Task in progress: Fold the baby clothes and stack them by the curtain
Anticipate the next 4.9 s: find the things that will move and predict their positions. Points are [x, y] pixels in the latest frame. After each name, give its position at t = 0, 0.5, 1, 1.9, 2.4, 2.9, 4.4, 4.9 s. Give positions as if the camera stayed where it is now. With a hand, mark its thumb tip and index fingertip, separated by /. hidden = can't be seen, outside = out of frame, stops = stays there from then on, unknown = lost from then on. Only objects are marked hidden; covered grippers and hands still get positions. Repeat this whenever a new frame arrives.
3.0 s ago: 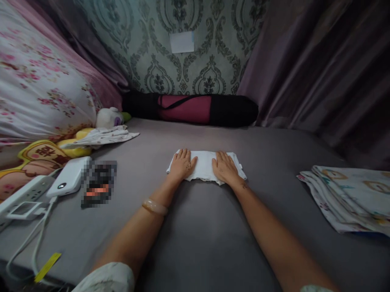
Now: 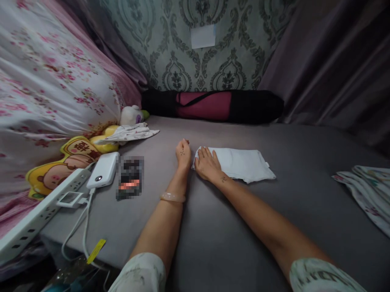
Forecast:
plain white baby garment: [235, 165] [235, 165] [235, 165] [235, 165] [235, 165] [236, 167] outside outside
left hand: [183, 140]/[190, 142] [220, 154]/[221, 147] [225, 158]/[221, 150] [217, 155]/[211, 149] [211, 155]/[202, 148] [204, 160]/[197, 162] outside outside
right hand: [197, 158]/[199, 149] [225, 157]/[225, 147] [230, 159]/[230, 150] [241, 157]/[245, 151] [247, 157]/[253, 152] [260, 162]/[262, 165] unknown

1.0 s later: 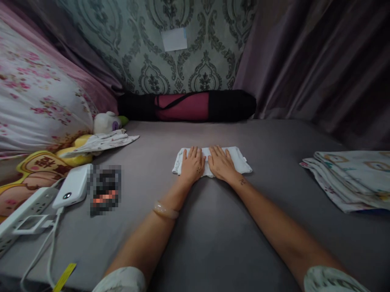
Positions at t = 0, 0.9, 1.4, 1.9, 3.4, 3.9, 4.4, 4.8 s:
plain white baby garment: [211, 161] [211, 161] [211, 161] [214, 164] outside outside [388, 171] [379, 168]
left hand: [205, 157]/[202, 149] [198, 155]/[192, 148] [192, 155]/[184, 149] [185, 160]/[179, 163] [372, 147]/[370, 146] [377, 161]/[370, 160] [368, 173]/[354, 164] [381, 184]/[352, 167]
right hand: [210, 157]/[210, 148] [221, 153]/[225, 147] [227, 153]/[232, 148] [238, 156]/[240, 159] unknown

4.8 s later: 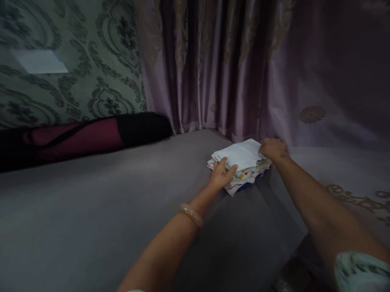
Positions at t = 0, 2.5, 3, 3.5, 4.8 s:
printed long-sleeved baby shirt: hidden outside [1, 217] [55, 216] [113, 198]
left hand: [236, 167]/[227, 159] outside outside [54, 179]/[60, 177] [69, 184]/[76, 176]

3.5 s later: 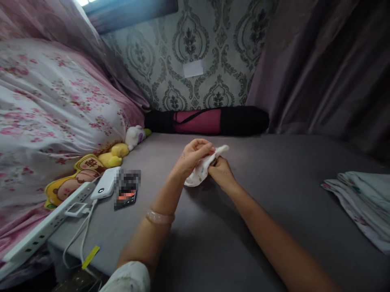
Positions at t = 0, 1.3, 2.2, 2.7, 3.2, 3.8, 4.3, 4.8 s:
printed long-sleeved baby shirt: [201, 168] [233, 173] [229, 171] [228, 175] [231, 140] [229, 136] [242, 139] [239, 130]
left hand: [214, 146]/[209, 145] [210, 152]/[209, 147] [208, 148]/[206, 150] [208, 151]/[204, 158] [197, 107]/[194, 112] [201, 118]/[196, 124] [208, 116]/[206, 120] [212, 110]/[211, 116]
right hand: [204, 165]/[204, 162] [255, 157]/[253, 151] [253, 151]/[253, 150] [255, 157]/[254, 159] [280, 118]/[275, 119] [264, 114]/[261, 117] [275, 112]/[273, 116] [273, 110]/[269, 114]

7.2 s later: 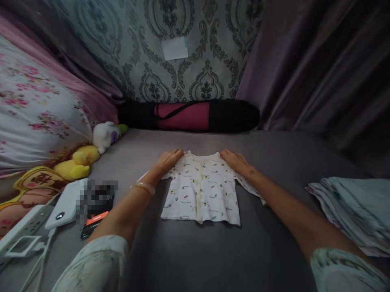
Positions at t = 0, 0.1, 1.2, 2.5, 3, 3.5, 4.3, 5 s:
left hand: [182, 156]/[182, 155] [182, 155]/[182, 154] [196, 164]/[191, 155] [229, 166]/[231, 161] [231, 167]/[232, 160] [238, 171]/[233, 159] [233, 173]/[232, 160] [230, 165]/[228, 156]
right hand: [221, 157]/[221, 158] [221, 155]/[220, 156] [213, 158]/[215, 152] [291, 194]/[280, 192] [275, 176]/[274, 177] [279, 176]/[279, 176] [233, 167]/[236, 161] [239, 171]/[240, 161]

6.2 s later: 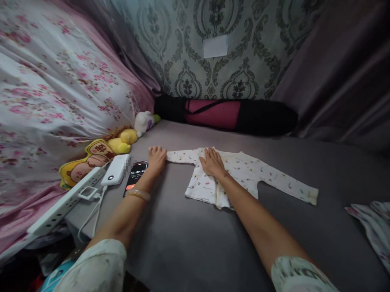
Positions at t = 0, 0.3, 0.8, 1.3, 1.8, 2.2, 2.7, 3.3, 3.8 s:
left hand: [163, 154]/[165, 153] [163, 153]/[161, 153] [164, 152]/[163, 151] [166, 151]/[166, 152] [206, 152]/[205, 148] [194, 156]/[192, 150] [169, 153]/[168, 151] [165, 151]/[163, 148] [183, 175]/[179, 179]

